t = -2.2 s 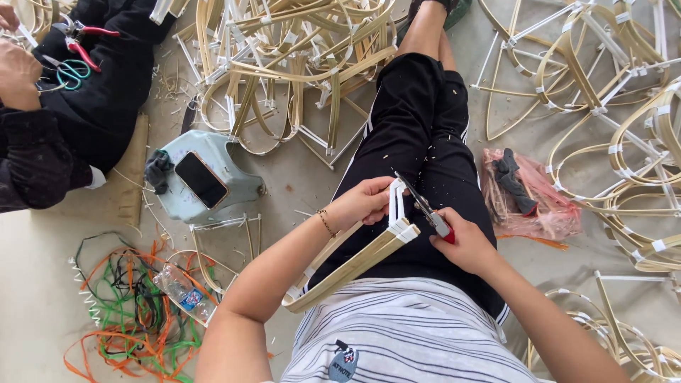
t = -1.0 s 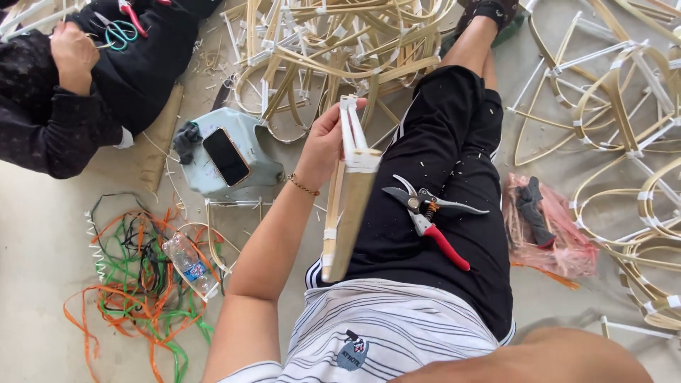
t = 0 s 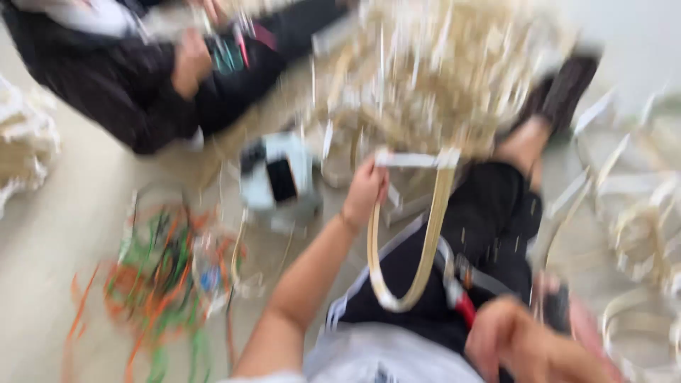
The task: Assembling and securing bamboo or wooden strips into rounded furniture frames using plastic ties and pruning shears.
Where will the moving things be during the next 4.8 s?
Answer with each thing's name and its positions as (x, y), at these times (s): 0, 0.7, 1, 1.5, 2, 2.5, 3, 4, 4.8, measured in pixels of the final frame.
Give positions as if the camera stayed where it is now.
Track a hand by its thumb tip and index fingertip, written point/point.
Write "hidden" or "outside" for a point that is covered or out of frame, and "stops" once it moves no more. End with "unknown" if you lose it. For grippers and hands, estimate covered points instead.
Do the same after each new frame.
U-shaped bamboo frame: (412, 226) (443, 208) (449, 212) (452, 214) (463, 209) stops
left hand: (387, 163)/(398, 160) (394, 150)/(403, 136) (401, 145)/(420, 141) (431, 149)/(444, 158) (451, 143)/(466, 157) (449, 137)/(465, 157) (448, 140)/(460, 160) (448, 140)/(459, 152) (427, 130)/(440, 138)
right hand: (500, 352)/(493, 346) (459, 260)/(457, 254) (471, 264)/(467, 262) (462, 265)/(456, 261) (467, 257)/(459, 251) (463, 256)/(455, 252) (467, 258)/(459, 254) (465, 263)/(458, 260) (486, 254)/(476, 249)

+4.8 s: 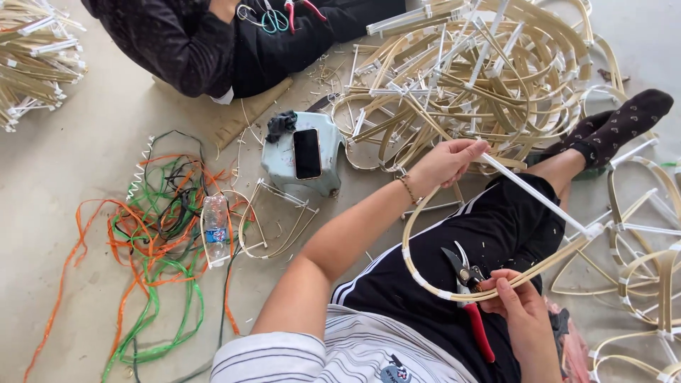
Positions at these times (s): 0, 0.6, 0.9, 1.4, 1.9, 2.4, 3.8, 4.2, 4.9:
red-handled pruning shears: (470, 285) (470, 285) (470, 285) (470, 285) (470, 285) (470, 285) (494, 303) (538, 341) (505, 335)
U-shaped bamboo frame: (495, 231) (433, 293) (427, 302) (427, 286) (429, 280) (431, 282) (401, 276) (400, 312) (404, 312)
left hand: (482, 147)/(490, 158) (516, 257)/(531, 257) (520, 278)/(531, 279) (516, 254)/(520, 261) (503, 289)/(531, 282) (508, 331)/(515, 319) (488, 239)/(516, 229) (500, 282)/(511, 284) (476, 289)/(480, 296)
right hand: (505, 281)/(495, 274) (469, 277)/(455, 271) (466, 275)/(445, 275) (473, 284)/(464, 274) (519, 291)/(512, 306) (512, 343)/(499, 372) (476, 339)/(498, 316) outside/(512, 339) (480, 364)/(489, 328)

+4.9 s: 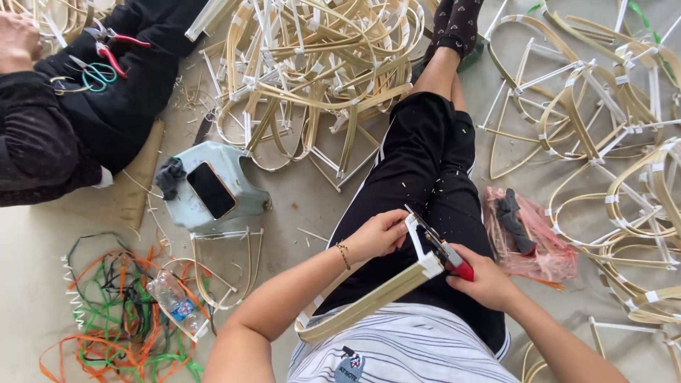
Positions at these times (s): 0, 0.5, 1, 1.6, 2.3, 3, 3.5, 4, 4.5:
red-handled pruning shears: (445, 252) (436, 245) (404, 256) (416, 267) stops
U-shaped bamboo frame: (367, 279) (362, 270) (300, 49) (303, 54) hidden hidden hidden hidden hidden
U-shaped bamboo frame: hidden hidden hidden hidden (625, 225) (546, 207) (456, 186) (389, 223) (396, 231)
U-shaped bamboo frame: hidden hidden hidden hidden (639, 214) (595, 182) (475, 183) (422, 170) (422, 170)
U-shaped bamboo frame: hidden hidden hidden hidden (645, 225) (595, 187) (507, 189) (475, 179) (475, 179)
left hand: (407, 224)/(415, 227) (399, 225)/(407, 229) (236, 45)/(229, 46) (401, 202)/(404, 177) (399, 201)/(406, 186) (416, 197)/(418, 179) (414, 181)/(407, 152) (381, 186)/(383, 172) (390, 157)/(404, 148)
right hand: (447, 281)/(441, 245) (442, 268)/(437, 244) (422, 281)/(419, 235) (503, 233)/(503, 223) (539, 240)/(561, 234) (569, 221)/(589, 209) (423, 235)/(417, 203) (435, 288)/(427, 229) (376, 306)/(368, 305)

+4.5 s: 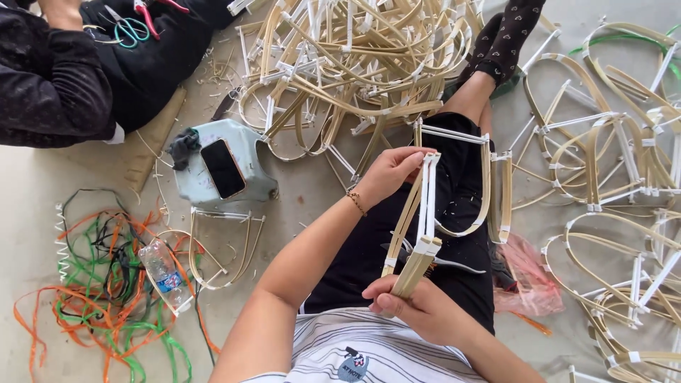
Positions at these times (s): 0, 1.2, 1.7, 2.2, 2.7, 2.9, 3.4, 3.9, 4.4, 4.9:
red-handled pruning shears: (424, 266) (424, 266) (424, 266) (424, 266) (424, 266) (424, 266) (422, 263) (468, 247) (493, 245) (456, 266)
U-shaped bamboo frame: (413, 229) (451, 220) (456, 224) (456, 211) (460, 214) (457, 213) (356, 197) (342, 248) (354, 274) (359, 288)
left hand: (419, 155)/(434, 150) (396, 134)/(409, 140) (404, 140)/(411, 149) (403, 140)/(412, 146) (411, 155)/(420, 151) (414, 158)/(420, 159) (379, 149)/(390, 155) (398, 179)/(417, 177) (420, 208)/(436, 210) (418, 217)/(432, 212)
right hand: (382, 297)/(372, 295) (502, 246)/(499, 218) (503, 253)/(502, 222) (509, 239)/(508, 210) (510, 236)/(508, 209) (504, 238)/(497, 212) (427, 280)/(437, 235) (469, 282)/(463, 250) (452, 288)/(458, 259) (440, 302)/(441, 270)

